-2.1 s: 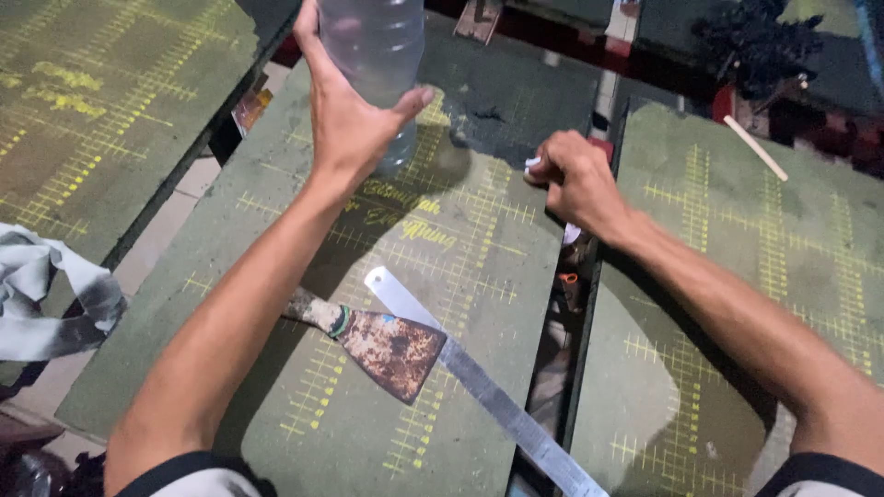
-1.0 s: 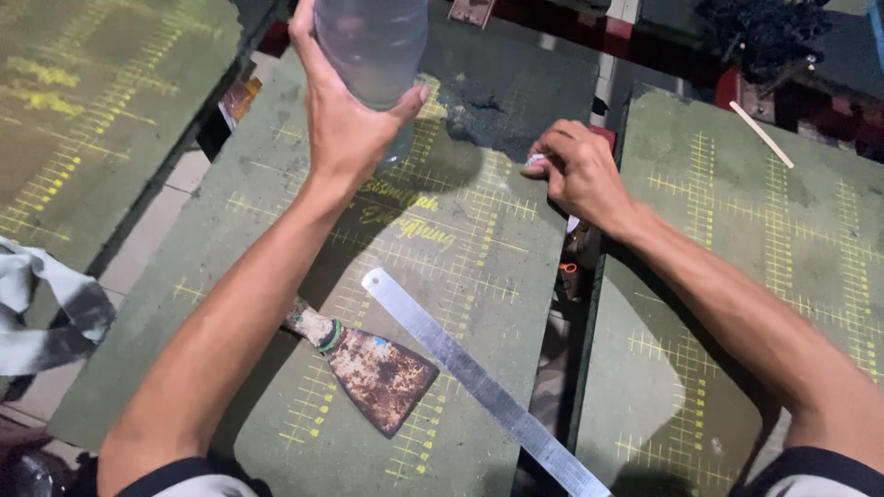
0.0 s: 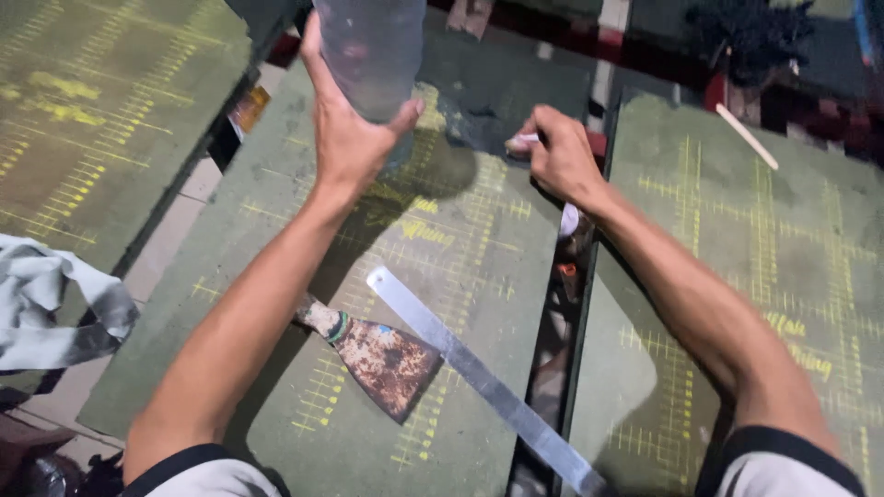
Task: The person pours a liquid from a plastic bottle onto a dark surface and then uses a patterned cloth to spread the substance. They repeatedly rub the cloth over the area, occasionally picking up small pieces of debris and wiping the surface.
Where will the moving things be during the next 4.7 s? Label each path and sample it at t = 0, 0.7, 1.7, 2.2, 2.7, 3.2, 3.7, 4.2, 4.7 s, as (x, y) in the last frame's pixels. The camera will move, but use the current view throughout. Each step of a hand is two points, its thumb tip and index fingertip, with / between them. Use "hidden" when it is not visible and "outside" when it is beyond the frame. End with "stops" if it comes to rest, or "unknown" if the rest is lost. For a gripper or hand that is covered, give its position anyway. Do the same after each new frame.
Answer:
clear plastic bottle: (373, 66) (372, 43) (364, 56) (354, 53) (350, 52) (357, 55) (363, 83) (366, 102) (364, 82)
small white cloth piece: (526, 139) (521, 138) (506, 150) (509, 151) (510, 159) (508, 149) (513, 123) (491, 142) (485, 136)
left hand: (424, 94)/(312, 13) (428, 98)/(320, 22) (424, 108)/(307, 35) (417, 110)/(302, 37) (419, 111)/(299, 26) (423, 101)/(307, 26) (419, 104)/(308, 40) (419, 105)/(306, 49) (420, 106)/(292, 34)
right hand: (519, 138)/(531, 142) (529, 139)/(527, 143) (522, 143)/(522, 150) (523, 145)/(523, 155) (521, 157)/(521, 164) (516, 147)/(505, 151) (504, 122)/(505, 129) (495, 141)/(502, 144) (484, 143)/(480, 141)

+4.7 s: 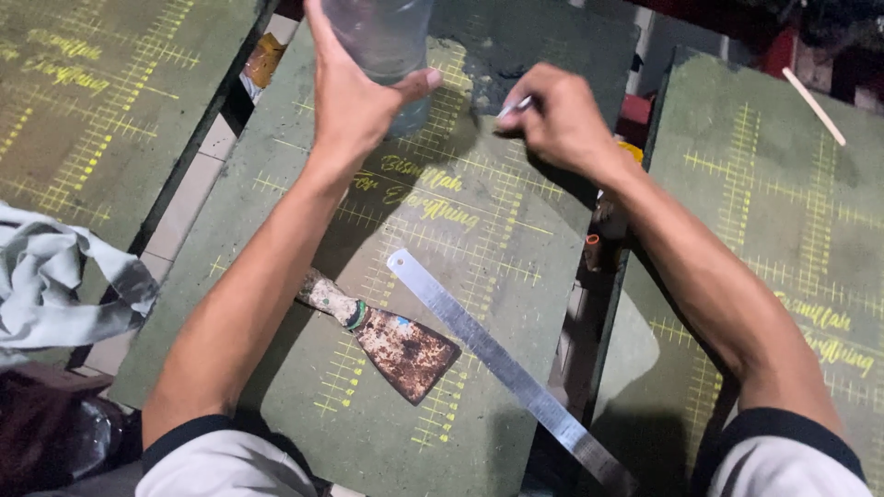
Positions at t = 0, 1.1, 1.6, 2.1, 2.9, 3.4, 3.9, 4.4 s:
clear plastic bottle: (383, 44) (364, 42) stops
small white cloth piece: (515, 106) (494, 98) (494, 90) (479, 93) (480, 86) (476, 86) (479, 88) (481, 74)
left hand: (446, 73)/outside (416, 123)/(330, 45) (448, 263)/(494, 267) outside (497, 225)/(479, 158) (499, 233)/(473, 151) (502, 235)/(473, 150) (482, 207)/(463, 159)
right hand: (513, 113)/(510, 112) (506, 106)/(500, 110) (487, 98)/(493, 100) (488, 100)/(481, 102) (499, 95)/(486, 91) (490, 87)/(483, 87) (479, 89)/(484, 92) (497, 76)/(482, 83)

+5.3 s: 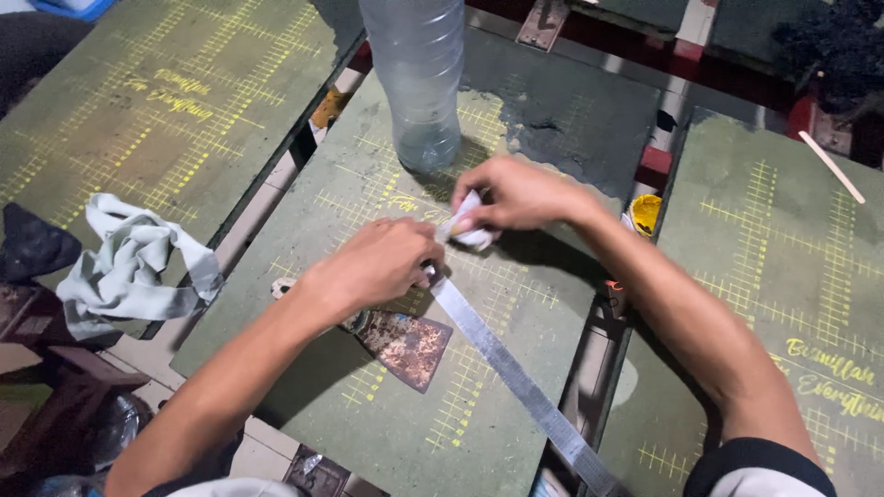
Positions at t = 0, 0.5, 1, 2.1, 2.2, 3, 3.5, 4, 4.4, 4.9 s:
small white cloth piece: (471, 222) (437, 256) (441, 236) stops
rusty putty scraper: (376, 331) (374, 325) (390, 271) (601, 253) (598, 253) (598, 247) (599, 249) (606, 248) stops
left hand: (426, 278)/(436, 263) (345, 341)/(359, 298) (372, 280)/(381, 253) (588, 206)/(596, 208) (584, 209)/(594, 211) (582, 208)/(598, 202) (582, 207)/(596, 202) (589, 207)/(596, 205) stops
right hand: (461, 235)/(459, 220) (430, 245)/(428, 249) (497, 189)/(463, 166) (628, 236)/(621, 220) (624, 237)/(616, 221) (628, 226)/(620, 210) stops

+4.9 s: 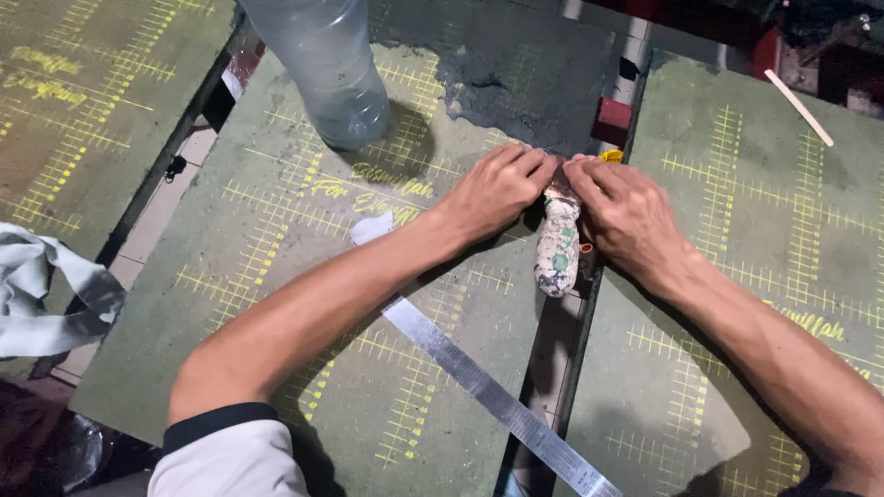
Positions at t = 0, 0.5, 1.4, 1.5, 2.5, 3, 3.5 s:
rusty putty scraper: (559, 218) (565, 211) (539, 216) (533, 212) (518, 205) (515, 190) (516, 196)
left hand: (542, 173)/(547, 169) (541, 166)/(547, 163) (517, 164)/(522, 165) (513, 168)/(518, 168) (505, 155)/(508, 157) (508, 147)/(510, 148) (508, 153)/(507, 154)
right hand: (585, 193)/(572, 175) (583, 185)/(571, 165) (558, 178)/(550, 168) (556, 180)/(548, 168) (549, 175)/(540, 163) (552, 168)/(544, 156) (551, 176)/(543, 164)

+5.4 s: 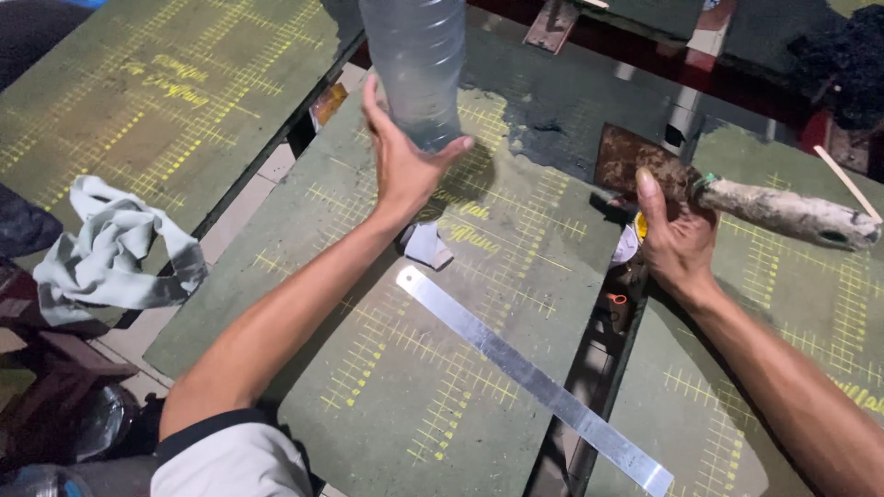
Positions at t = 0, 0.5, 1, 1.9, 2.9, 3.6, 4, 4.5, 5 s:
clear plastic bottle: (417, 69) (251, 105) (115, 118) (67, 116) (171, 150) stops
rusty putty scraper: (711, 191) (678, 208) (666, 208) (662, 222) (554, 241) (558, 258) stops
left hand: (474, 140)/(364, 74) (361, 182)/(262, 139) (203, 144)/(92, 140) (213, 138)/(48, 143) (564, 212)/(587, 204) (573, 219)/(594, 222) stops
right hand: (640, 179)/(644, 213) (653, 221)/(614, 196) (612, 206)/(614, 202) (612, 210)/(602, 186) (656, 199)/(652, 184) (639, 233)/(629, 238) (638, 231)/(629, 244) (644, 219)/(633, 228) (642, 205)/(634, 214)

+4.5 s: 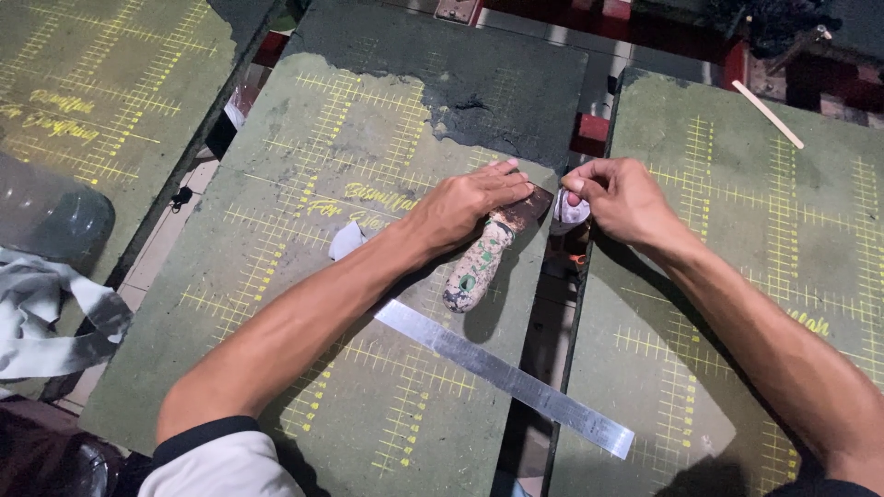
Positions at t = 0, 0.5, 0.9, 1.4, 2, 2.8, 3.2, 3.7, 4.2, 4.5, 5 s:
rusty putty scraper: (495, 235) (495, 236) (497, 238) (498, 237) (502, 237) (503, 215) stops
left hand: (502, 193)/(525, 193) (501, 193)/(524, 194) (504, 194)/(527, 193) (507, 194)/(532, 193) (503, 192)/(528, 190) (484, 182)/(510, 176) (486, 187)/(508, 182) (475, 186)/(514, 168) (474, 185)/(514, 167) (471, 180)/(511, 167) (472, 178)/(507, 167)
right hand: (573, 185)/(564, 195) (570, 170)/(566, 180) (561, 180)/(573, 194) (567, 172)/(572, 188) (575, 131)/(584, 169) (568, 139)/(567, 124) (579, 107)/(591, 121) (460, 97)/(460, 86) (471, 81)/(483, 82) (487, 93)/(503, 76) (501, 140)/(504, 130)

